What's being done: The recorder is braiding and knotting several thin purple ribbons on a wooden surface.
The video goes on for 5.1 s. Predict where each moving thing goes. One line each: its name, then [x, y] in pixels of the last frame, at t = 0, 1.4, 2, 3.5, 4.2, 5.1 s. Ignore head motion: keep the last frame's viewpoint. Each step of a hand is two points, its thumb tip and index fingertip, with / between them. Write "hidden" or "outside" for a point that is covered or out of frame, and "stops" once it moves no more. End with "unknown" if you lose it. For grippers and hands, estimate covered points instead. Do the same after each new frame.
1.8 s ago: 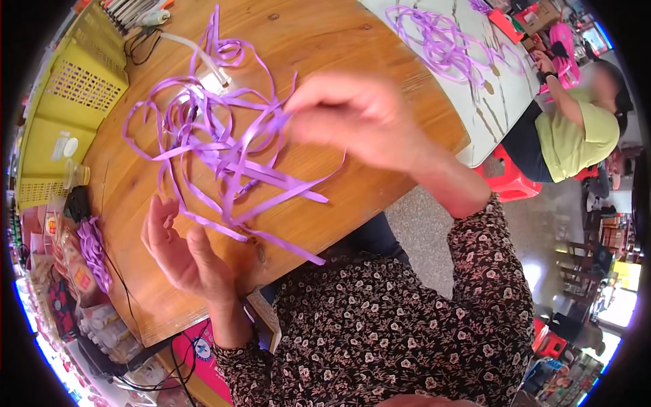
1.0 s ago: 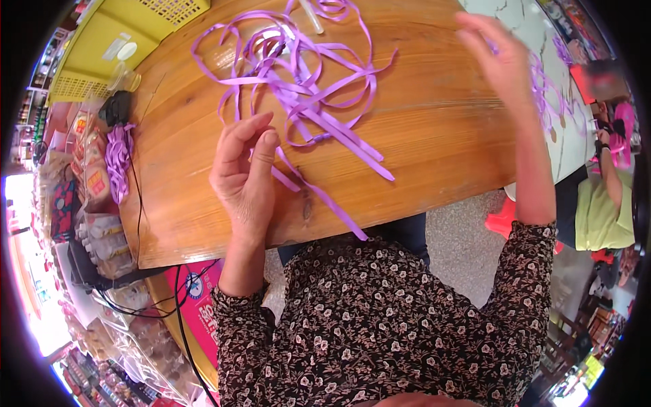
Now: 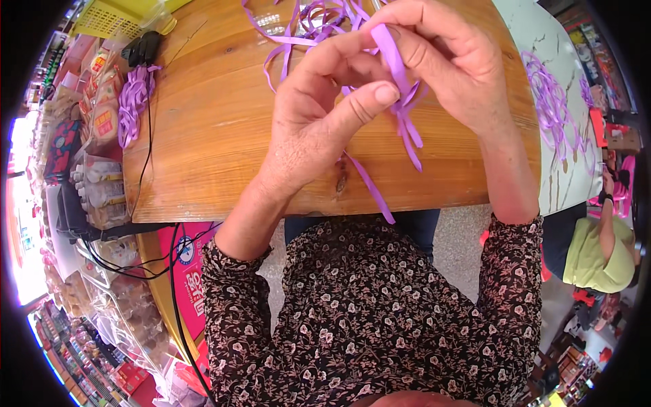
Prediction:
thin purple ribbon strands being knotted: [390, 56] [388, 66] [362, 60] [381, 65] [382, 77] [370, 67]
left hand: [383, 88]/[373, 37] [398, 67]/[402, 63] [370, 62]/[370, 63] [386, 76]/[380, 70] [376, 77]/[378, 75] [361, 78]/[361, 77]
right hand: [404, 37]/[390, 24] [411, 71]/[406, 57] [419, 69]/[406, 50] [396, 75]/[390, 60] [397, 83]/[384, 66] [386, 92]/[383, 78]

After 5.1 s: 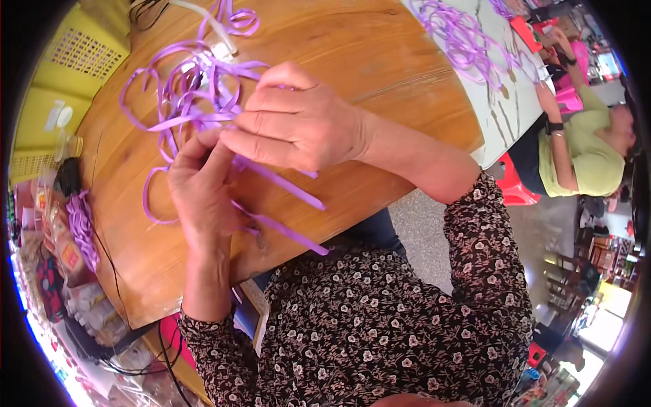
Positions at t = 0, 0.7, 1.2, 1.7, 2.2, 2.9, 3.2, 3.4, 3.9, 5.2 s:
thin purple ribbon strands being knotted: [226, 124] [241, 116] [232, 129] [237, 114] [233, 119] [239, 120] [240, 121] [231, 118] [232, 119] [241, 120]
left hand: [227, 136]/[229, 133] [238, 122]/[241, 120] [236, 137]/[235, 139] [232, 125]/[231, 120] [229, 128]/[230, 122] [225, 130]/[229, 126] [230, 130]/[236, 127] [222, 126]/[230, 126] [221, 128]/[227, 125] [238, 128]/[238, 123]
right hand: [250, 142]/[236, 134] [257, 117]/[244, 101] [243, 132]/[239, 130] [251, 116]/[246, 119] [249, 115]/[245, 114] [257, 115]/[253, 113] [255, 112]/[247, 110] [252, 121]/[242, 111] [257, 121]/[253, 117] [256, 115]/[249, 111]

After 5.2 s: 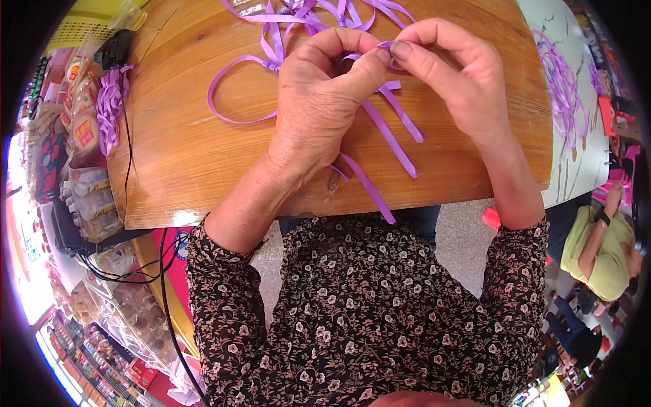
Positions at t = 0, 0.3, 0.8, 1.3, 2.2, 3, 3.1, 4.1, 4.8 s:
thin purple ribbon strands being knotted: [386, 49] [395, 47] [399, 47] [385, 39] [388, 48] [392, 53] [392, 52] [396, 57] [404, 53]
left hand: [385, 54]/[381, 50] [385, 55]/[388, 50] [393, 57]/[394, 52] [378, 48]/[385, 43] [382, 52]/[389, 52] [381, 55]/[390, 57] [381, 54]/[391, 56] [391, 61]/[393, 61] [395, 62]/[394, 61]
right hand: [403, 53]/[394, 45] [421, 47]/[401, 43] [425, 46]/[404, 41] [406, 46]/[400, 32] [413, 54]/[409, 46] [424, 47]/[420, 26] [425, 48]/[421, 24] [413, 72]/[413, 54] [418, 54]/[411, 42]

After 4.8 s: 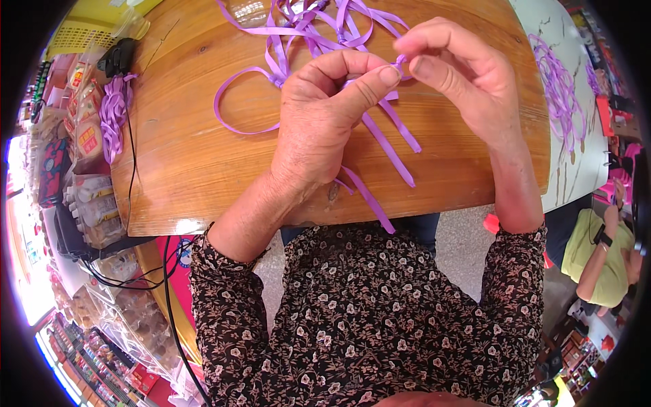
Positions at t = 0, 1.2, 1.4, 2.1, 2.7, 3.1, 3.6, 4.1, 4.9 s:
thin purple ribbon strands being knotted: [398, 66] [376, 63] [386, 70] [373, 65] [349, 40] [320, 101] [350, 93] [356, 103] [392, 78]
left hand: [389, 75]/[388, 74] [363, 61]/[362, 59] [374, 69]/[371, 65] [354, 61]/[354, 59] [322, 37]/[332, 38] [234, 5]/[244, 36] [173, 33]/[189, 24] [309, 44]/outside [358, 58]/[359, 30]
right hand: [411, 66]/[405, 54] [416, 64]/[412, 15] [409, 71]/[401, 39] [406, 77]/[409, 60] [364, 102]/[347, 40] [356, 134]/[338, 108] [473, 83]/[460, 76] [438, 95]/[427, 83] [436, 89]/[417, 52]

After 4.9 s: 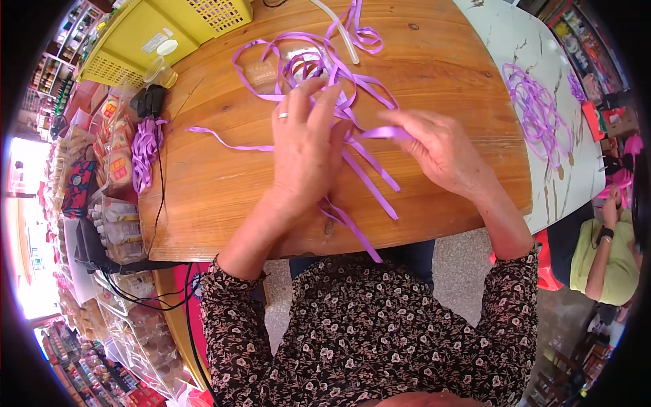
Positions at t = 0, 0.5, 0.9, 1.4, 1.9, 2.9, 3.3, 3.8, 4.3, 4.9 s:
thin purple ribbon strands being knotted: [368, 133] [393, 116] [381, 112] [383, 123] [384, 105] [376, 117] [367, 125] [381, 124] [385, 121] [384, 117]
left hand: [342, 120]/[341, 98] [380, 115]/[378, 110] [369, 111]/[370, 110] [373, 119]/[374, 110] [374, 114]/[374, 110] [375, 117]/[380, 116] [376, 130]/[376, 127] [383, 128]/[381, 124] [383, 122]/[381, 119] [374, 120]/[382, 113]
right hand: [405, 137]/[384, 111] [415, 100]/[395, 70] [402, 113]/[391, 88] [398, 126]/[393, 120] [396, 118]/[381, 98] [393, 124]/[379, 108] [399, 143]/[379, 117] [400, 129]/[393, 104] [397, 121]/[392, 118] [396, 120]/[391, 110]

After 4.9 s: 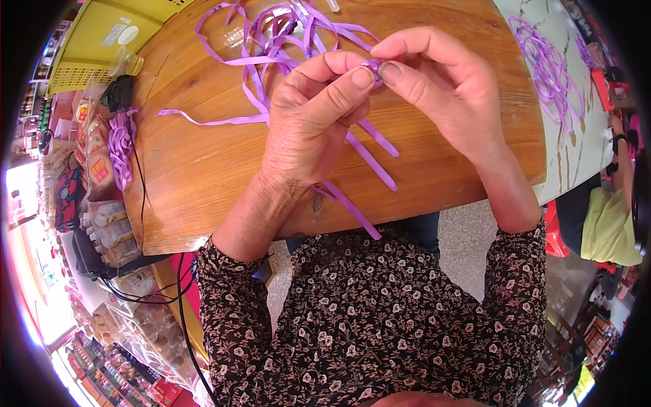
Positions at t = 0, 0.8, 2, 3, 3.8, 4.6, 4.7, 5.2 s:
thin purple ribbon strands being knotted: [373, 69] [370, 69] [386, 77] [364, 80] [365, 73] [355, 78] [362, 123] [306, 118]
left hand: [360, 74]/[370, 64] [360, 76]/[369, 67] [377, 87]/[374, 75] [367, 81]/[369, 77] [355, 75]/[351, 73] [297, 42]/[291, 21] [242, 55]/[232, 37] [285, 119]/[282, 106]
right hand: [390, 73]/[381, 60] [386, 84]/[384, 65] [406, 77]/[404, 59] [393, 94]/[376, 64] [397, 83]/[384, 39] [440, 32]/[436, 25] [449, 21]/[442, 7] [336, 104]/[318, 88]

